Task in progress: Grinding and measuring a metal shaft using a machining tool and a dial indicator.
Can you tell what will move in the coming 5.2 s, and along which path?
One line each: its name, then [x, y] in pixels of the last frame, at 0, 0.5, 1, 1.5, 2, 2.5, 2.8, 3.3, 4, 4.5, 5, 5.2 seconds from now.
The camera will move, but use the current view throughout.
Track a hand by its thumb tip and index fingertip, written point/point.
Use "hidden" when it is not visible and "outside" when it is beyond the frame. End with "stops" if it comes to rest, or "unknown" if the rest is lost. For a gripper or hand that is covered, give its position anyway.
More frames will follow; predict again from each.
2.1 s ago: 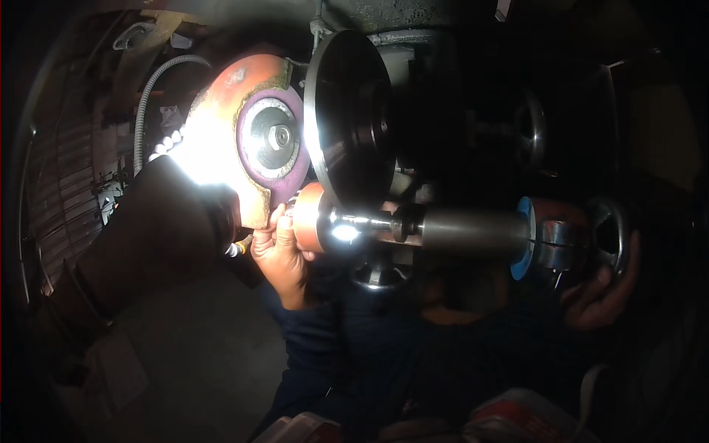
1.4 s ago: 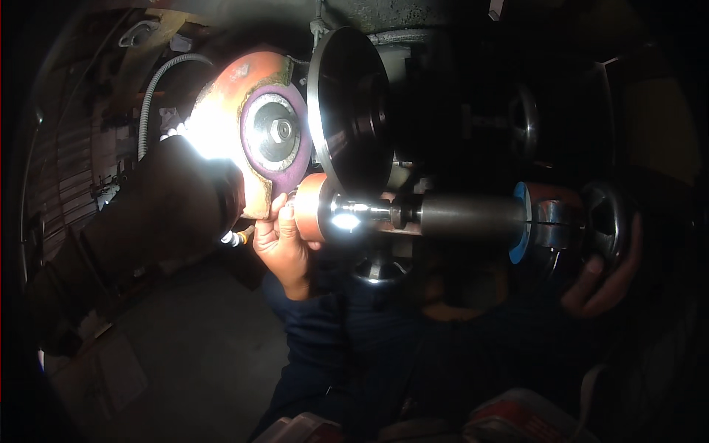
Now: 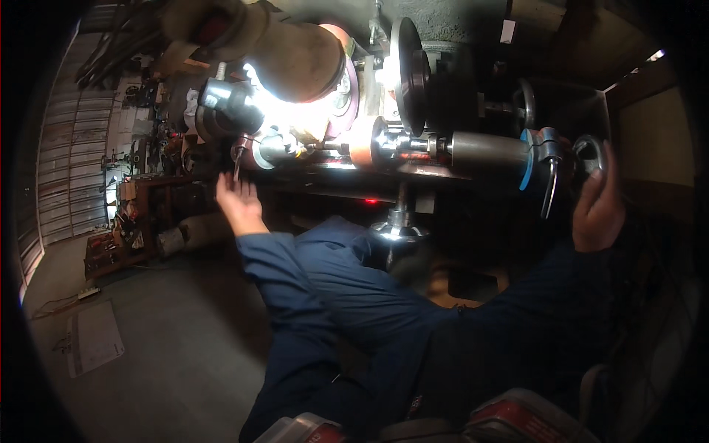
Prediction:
grinder work-holding carriage with steel shaft and orange collars: [363, 142] [374, 145] [380, 145] [388, 144] [383, 178] [377, 187] [369, 191] [373, 212] stops
chrome spindle handwheel: [589, 162] [596, 163] [597, 168] [594, 201] [587, 234] stops
dial indicator on red-armed magnetic stand: hidden hidden hidden hidden hidden hidden hidden hidden hidden [673, 210] [297, 137] [299, 148]
left hand: [220, 174]/[231, 168] [232, 144]/[245, 122] [246, 137]/[243, 123] [236, 142]/[242, 121] [243, 148]/[243, 143] [250, 166]/[251, 156] [255, 175]/[256, 154] [249, 178]/[253, 168] [322, 256]/[298, 250] [481, 267]/[481, 224] [269, 178]/[256, 161] [273, 180]/[261, 163]
right hand: [601, 171]/[608, 140] [608, 165]/[614, 139] [610, 176]/[619, 149] [542, 119]/[549, 100] [551, 161]/[555, 136] [558, 201]/[563, 173] [532, 215]/[555, 183] [610, 287]/[632, 278] [668, 321]/[672, 321] unknown

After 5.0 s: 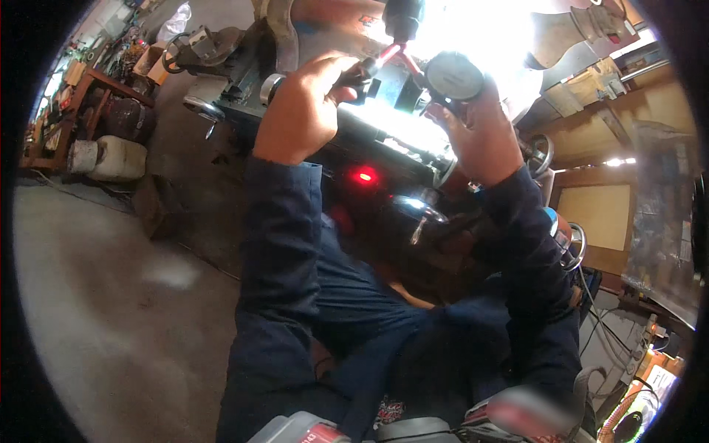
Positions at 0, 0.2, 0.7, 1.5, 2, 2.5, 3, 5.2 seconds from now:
dial indicator on red-armed magnetic stand: [432, 71] [403, 80] [407, 82] [405, 85] [405, 87] [397, 90] [410, 85] [400, 88]
left hand: [341, 89]/[352, 61] [328, 97]/[338, 69] [345, 104]/[363, 87] [335, 101]/[337, 63] [338, 98]/[336, 75] [333, 101]/[333, 77] [330, 104]/[328, 72] [261, 56]/[281, 64]
right hand: [435, 114]/[458, 66] [414, 123]/[439, 81] [418, 123]/[435, 90] [402, 118]/[424, 90] [405, 119]/[418, 89] [475, 138]/[508, 94] [565, 259]/[568, 250] [573, 269]/[570, 266]

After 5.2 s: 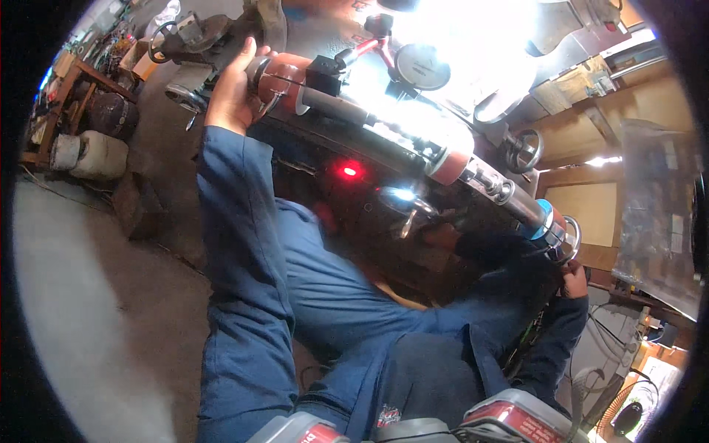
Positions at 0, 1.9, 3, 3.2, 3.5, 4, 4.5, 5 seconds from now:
blue-handled hand tool: hidden hidden hidden [582, 323] [623, 222] [423, 129] [429, 156] [591, 251]
left hand: [250, 39]/[269, 50] [353, 132]/[359, 131] [394, 127]/[402, 127] [400, 141]/[401, 144] [428, 145]/[426, 151] [436, 152]/[433, 140] [434, 152]/[433, 145] [432, 154]/[423, 161]
right hand: [563, 265]/[560, 262] [561, 360]/[573, 357] [520, 348]/[529, 350] [577, 317]/[584, 324] [624, 221]/[654, 208] [417, 143]/[445, 106] [407, 147]/[402, 115] [618, 237]/[621, 224]

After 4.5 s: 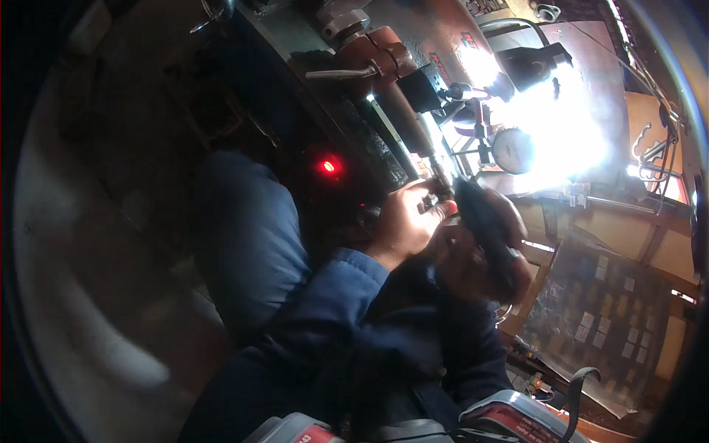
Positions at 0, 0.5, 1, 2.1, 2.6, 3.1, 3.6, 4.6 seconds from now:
blue-handled hand tool: [485, 227] [520, 322] hidden hidden hidden hidden hidden [565, 283]
left hand: [447, 201]/[445, 193] [444, 203]/[428, 202] [445, 201]/[433, 205] [420, 168]/[415, 158] [415, 168]/[408, 152] [423, 170]/[417, 157] [428, 170]/[421, 157] [449, 194]/[440, 191]
right hand: [457, 201]/[495, 188] [545, 319]/[551, 310] [508, 314]/[499, 308] [490, 321]/[484, 323] [477, 270]/[475, 267] [466, 267]/[461, 264] [492, 319]/[483, 322] [572, 309]/[591, 291]

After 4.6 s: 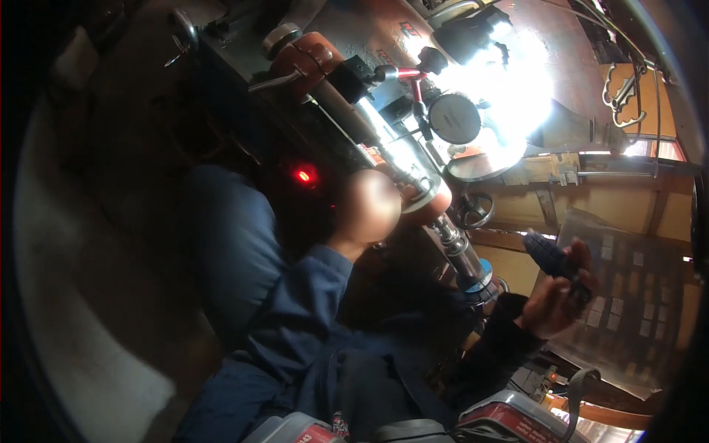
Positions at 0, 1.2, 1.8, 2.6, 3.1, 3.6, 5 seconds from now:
grinder work-holding carriage with steel shaft and orange collars: [430, 203] [430, 203] [430, 203] [430, 203] [430, 203] [430, 203] [414, 193]
blue-handled hand tool: [553, 259] [422, 164] hidden hidden hidden hidden hidden
left hand: [414, 183]/[406, 182] [413, 191]/[411, 178] [408, 187]/[387, 183] [384, 169]/[370, 163] [374, 168]/[361, 162] [355, 156]/[339, 151] [280, 14]/[296, 20]
right hand: [565, 287]/[586, 264] [442, 199]/[475, 174] [519, 313]/[518, 305] [387, 183]/[385, 169] [446, 254]/[444, 244] [508, 291]/[500, 289] [459, 384]/[454, 380]

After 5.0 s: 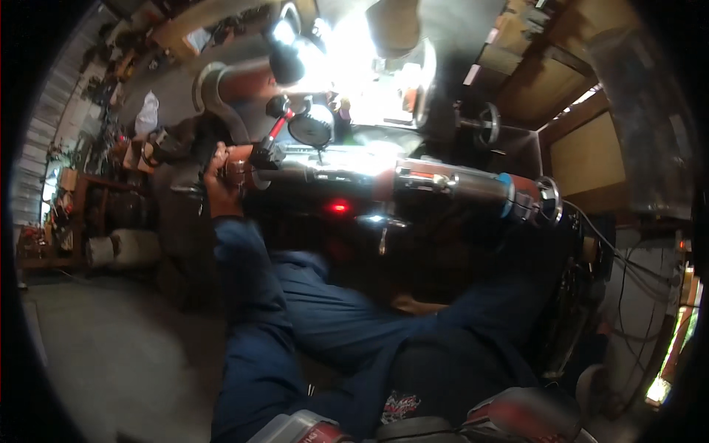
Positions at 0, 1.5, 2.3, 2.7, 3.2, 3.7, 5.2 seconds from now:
grinder work-holding carriage with steel shaft and orange collars: [384, 175] [368, 188] stops
dial indicator on red-armed magnetic stand: [298, 124] [310, 130] [343, 128] stops
left hand: [218, 155]/[229, 147] [289, 160]/[279, 139] [304, 164]/[311, 140] [310, 169]/[309, 167] [327, 135]/[310, 134] [320, 137]/[310, 137] [305, 132]/[299, 128]
right hand: [602, 302]/[597, 299] [331, 153]/[343, 126] [365, 157]/[367, 137] [369, 155]/[373, 133] [362, 152]/[360, 132] [358, 113]/[353, 106] [364, 152]/[380, 128]

